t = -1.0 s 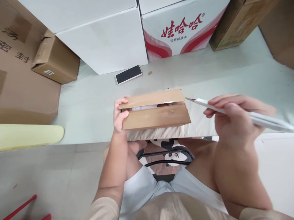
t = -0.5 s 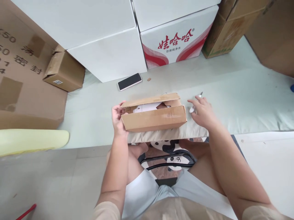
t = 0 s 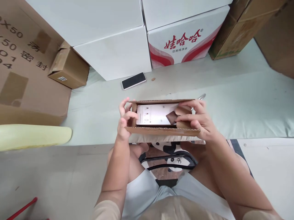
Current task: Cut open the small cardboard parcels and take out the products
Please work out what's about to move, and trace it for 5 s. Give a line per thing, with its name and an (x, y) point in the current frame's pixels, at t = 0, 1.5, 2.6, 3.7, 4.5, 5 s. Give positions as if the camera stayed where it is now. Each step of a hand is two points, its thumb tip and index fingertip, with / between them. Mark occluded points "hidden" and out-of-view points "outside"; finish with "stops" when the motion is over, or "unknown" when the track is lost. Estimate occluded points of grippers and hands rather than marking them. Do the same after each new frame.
small brown cardboard parcel: (162, 117) (179, 123) (174, 122) (188, 99) (212, 89) (212, 89)
white Super Meal box: (157, 114) (173, 111) (173, 113) hidden (165, 193) (155, 108)
left hand: (120, 119)/(136, 122) (168, 123)/(160, 118) (175, 125)/(179, 104) unknown
right hand: (191, 121)/(177, 122) (183, 137)/(192, 117) (181, 138)/(190, 118) (186, 119)/(204, 104) (167, 219)/(145, 211) (162, 131)/(167, 114)

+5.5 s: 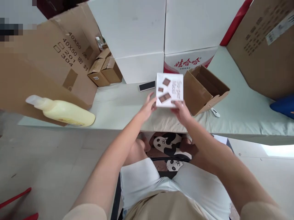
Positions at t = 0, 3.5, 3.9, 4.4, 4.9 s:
small brown cardboard parcel: (204, 90) (219, 59) stops
left hand: (156, 101)/(153, 96) (167, 118)/(168, 112) (169, 119)/(169, 112) (127, 92)/(128, 96) (116, 72)/(107, 70)
right hand: (174, 103)/(175, 102) (231, 59)/(220, 65) (182, 94)/(183, 97) (168, 114)/(168, 116) (166, 113)/(167, 114)

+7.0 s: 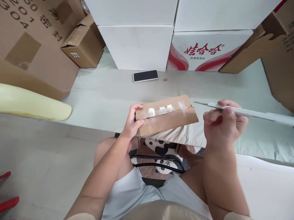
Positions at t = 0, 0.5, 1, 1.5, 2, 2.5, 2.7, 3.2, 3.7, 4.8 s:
white utility knife: (246, 112) (225, 108) (221, 108) (213, 101) (221, 105) (231, 111) (232, 112) (209, 114) (218, 114) (218, 114)
small brown cardboard parcel: (166, 116) (166, 118) (166, 118) (166, 117) (166, 117) (167, 117) (167, 117) (168, 117) (175, 119) (173, 126)
white and teal product box: hidden hidden hidden hidden hidden hidden hidden hidden (172, 115) (171, 123)
left hand: (143, 122)/(141, 109) (146, 119)/(141, 108) (145, 119)/(141, 107) (147, 119)/(141, 107) (148, 119)/(143, 106) (147, 119)/(143, 106) (147, 119)/(143, 106) (146, 111)/(142, 104) (148, 112)/(150, 118) (164, 124)/(153, 126)
right hand: (226, 106)/(219, 106) (202, 107)/(201, 111) (201, 106)/(200, 112) (197, 103)/(197, 109) (204, 104)/(202, 109) (211, 105)/(209, 110) (213, 106)/(210, 111) (209, 111)/(210, 106) (214, 113)/(195, 114) (185, 148)/(202, 134)

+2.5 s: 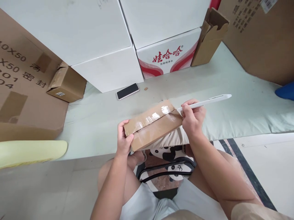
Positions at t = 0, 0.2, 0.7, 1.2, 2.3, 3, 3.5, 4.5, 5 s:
white utility knife: (204, 103) (205, 104) (193, 109) (198, 117) stops
small brown cardboard parcel: (153, 125) (154, 125) (153, 125) (156, 126) (152, 135) (152, 121) (149, 122) (190, 86) (181, 89)
white and teal product box: hidden hidden hidden (152, 124) (154, 132) (157, 120) (156, 121) (129, 161) (148, 178)
left hand: (133, 133)/(127, 122) (133, 133)/(127, 122) (126, 128)/(125, 121) (127, 130)/(135, 132) (146, 135)/(135, 140) (152, 117)/(148, 116) (158, 120)/(144, 116) (106, 155)/(112, 142) (131, 163)/(135, 138)
right hand: (183, 104)/(183, 109) (184, 105)/(185, 109) (191, 107)/(191, 102) (186, 111)/(174, 116) (169, 153)/(178, 136) (163, 143)/(177, 111) (162, 143)/(175, 112) (188, 112)/(220, 89) (161, 187)/(161, 153)

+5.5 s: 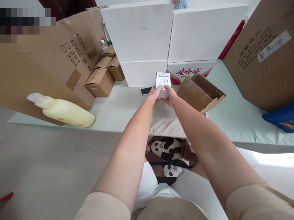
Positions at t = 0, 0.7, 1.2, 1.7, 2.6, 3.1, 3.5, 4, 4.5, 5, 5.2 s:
small brown cardboard parcel: (201, 94) (201, 94) (201, 94) (201, 94) (208, 91) (216, 79) (221, 71) (214, 72) stops
white and teal product box: (163, 84) (243, 115) (224, 89) (210, 72) (210, 72) (210, 72) hidden hidden hidden hidden hidden
left hand: (164, 87)/(160, 88) (164, 119)/(162, 112) (162, 120)/(161, 113) (162, 119)/(161, 112) (163, 119)/(162, 113) (163, 119)/(162, 113) (162, 119)/(161, 113) (165, 121)/(163, 114) (115, 95)/(117, 100) (106, 84)/(96, 83) (107, 89)/(99, 85)
right hand: (164, 84)/(164, 84) (247, 125)/(246, 123) unknown

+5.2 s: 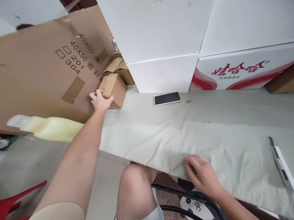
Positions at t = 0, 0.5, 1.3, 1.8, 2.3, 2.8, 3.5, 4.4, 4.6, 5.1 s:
white utility knife: (281, 164) (281, 164) outside outside outside outside outside (261, 143) stops
small brown cardboard parcel with label: (113, 90) (159, 135) (195, 155) (194, 156) (197, 158) (195, 156) (196, 154) (204, 161) (209, 166) (206, 169)
left hand: (113, 98)/(103, 93) (146, 158)/(136, 138) (166, 155)/(164, 139) (168, 155)/(164, 140) (168, 158)/(165, 140) (168, 156)/(165, 139) (171, 155)/(168, 137) (171, 153)/(170, 149) (170, 162)/(180, 162) (171, 152)/(168, 151)
right hand: (188, 163)/(184, 162) (238, 155)/(234, 150) outside outside/(283, 174) (264, 162)/(261, 171) (262, 162)/(263, 175) (269, 160)/(268, 175) (258, 173)/(250, 169) (283, 219)/(236, 184) outside/(258, 193)

